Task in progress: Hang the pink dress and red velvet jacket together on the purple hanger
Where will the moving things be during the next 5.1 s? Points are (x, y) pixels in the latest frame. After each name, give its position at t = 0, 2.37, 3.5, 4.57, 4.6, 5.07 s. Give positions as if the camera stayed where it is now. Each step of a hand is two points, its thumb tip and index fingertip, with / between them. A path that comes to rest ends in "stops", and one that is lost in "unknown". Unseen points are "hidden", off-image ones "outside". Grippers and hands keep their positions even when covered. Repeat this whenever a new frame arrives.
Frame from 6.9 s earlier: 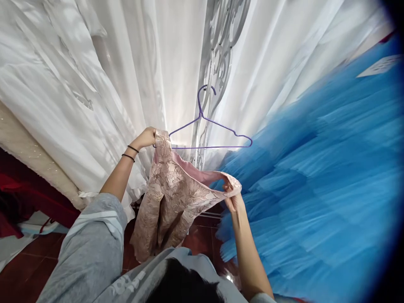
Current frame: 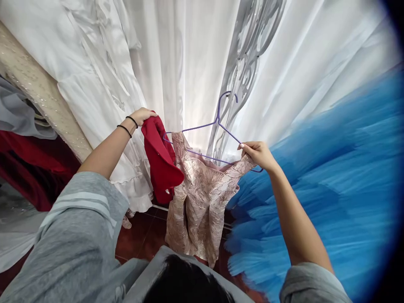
pink brocade dress: (202, 194) (206, 222) stops
red velvet jacket: (160, 160) (199, 166) (208, 157) (209, 162) stops
purple hanger: (216, 130) (222, 123) stops
left hand: (159, 119)/(156, 116) (198, 141)/(190, 140) (191, 110)/(193, 116) (203, 155)/(200, 159) (204, 155)/(201, 158) (212, 151)/(209, 155)
right hand: (239, 144)/(237, 152) (248, 170)/(243, 171) (246, 125)/(241, 134) (216, 162)/(216, 168) (217, 162)/(216, 168) (208, 177)/(211, 171)

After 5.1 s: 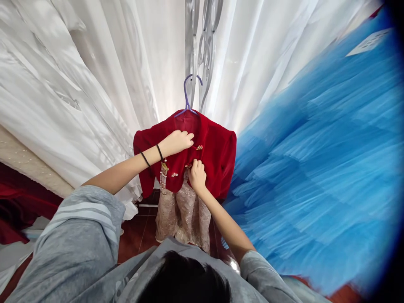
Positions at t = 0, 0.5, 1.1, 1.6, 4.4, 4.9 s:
pink brocade dress: (183, 215) (183, 215) (183, 215) (183, 215) (182, 187) (184, 187)
left hand: (188, 141)/(186, 145) (191, 140)/(192, 144) (188, 162)/(182, 154) (178, 147)/(176, 144) (153, 178)/(154, 183) (141, 152)/(155, 155)
right hand: (191, 168)/(193, 161) (171, 164)/(170, 153) (207, 190)/(211, 191) (211, 191)/(217, 191) unknown

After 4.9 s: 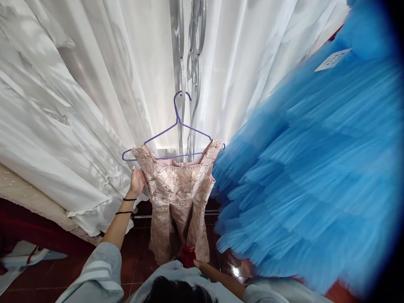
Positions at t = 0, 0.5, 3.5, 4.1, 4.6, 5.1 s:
pink brocade dress: (180, 198) (181, 197) (181, 222) (164, 201) (177, 192) (192, 185)
left hand: (135, 165)/(149, 167) (131, 141)/(132, 133) (151, 197)/(155, 199) (134, 172)/(130, 167) (155, 157)/(151, 155) (144, 152)/(140, 150)

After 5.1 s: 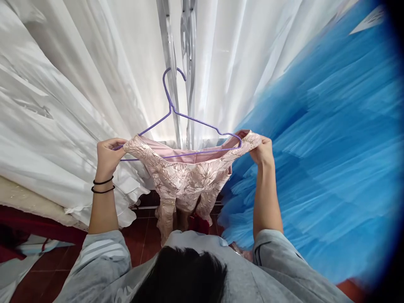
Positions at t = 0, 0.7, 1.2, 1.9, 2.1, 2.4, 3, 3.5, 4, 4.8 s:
pink brocade dress: (188, 183) (192, 184) (182, 188) (181, 192) (181, 199) (174, 195) (165, 184) (163, 182) (164, 184) (168, 186)
purple hanger: (172, 122) (172, 117) (165, 119) (178, 132) (178, 140) (175, 131) (178, 107) (182, 104) (180, 108) (187, 117)
left hand: (135, 146)/(130, 143) (136, 147)/(130, 142) (129, 145)/(123, 142) (132, 149)/(137, 147) (139, 157)/(140, 157) (134, 151)/(134, 153) (125, 132)/(126, 135) (125, 127)/(126, 130) (124, 130)/(126, 132) (136, 136)/(137, 137)

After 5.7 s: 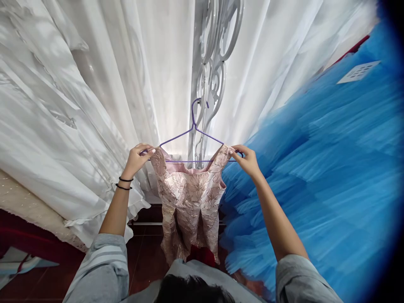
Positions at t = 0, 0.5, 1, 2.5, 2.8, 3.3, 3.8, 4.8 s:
pink brocade dress: (191, 202) (194, 203) (191, 203) (185, 188) (191, 194) (197, 198) (204, 205) (210, 211)
purple hanger: (194, 135) (192, 133) (191, 131) (192, 96) (204, 98) (206, 98) (196, 99) (182, 95)
left hand: (155, 150)/(155, 151) (156, 152)/(153, 152) (163, 189)/(161, 179) (129, 113)/(116, 132) (141, 110)/(126, 128) (141, 120)/(141, 124) (142, 132)/(139, 129) (114, 125)/(114, 132)
right hand: (229, 150)/(229, 151) (226, 150)/(224, 147) (222, 182)/(231, 166) (240, 113)/(248, 124) (251, 117)/(257, 129) (253, 128)/(254, 118) (252, 120)/(248, 110) (256, 114)/(250, 121)

